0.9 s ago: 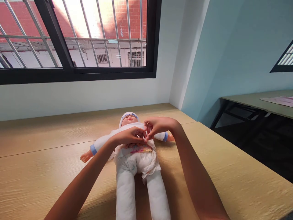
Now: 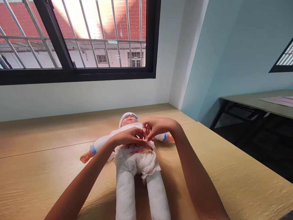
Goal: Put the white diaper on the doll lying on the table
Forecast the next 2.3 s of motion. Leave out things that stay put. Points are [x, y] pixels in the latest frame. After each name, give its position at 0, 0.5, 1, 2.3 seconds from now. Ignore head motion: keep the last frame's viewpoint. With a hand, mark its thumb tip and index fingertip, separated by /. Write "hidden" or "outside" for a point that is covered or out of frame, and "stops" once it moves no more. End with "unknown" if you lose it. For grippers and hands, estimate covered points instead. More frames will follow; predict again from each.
left hand: [150, 144]/[149, 142] [148, 145]/[148, 145] [141, 144]/[143, 150] [138, 149]/[141, 150]
right hand: [148, 143]/[147, 135] [145, 147]/[144, 137] [141, 135]/[145, 129] [144, 131]/[146, 127]

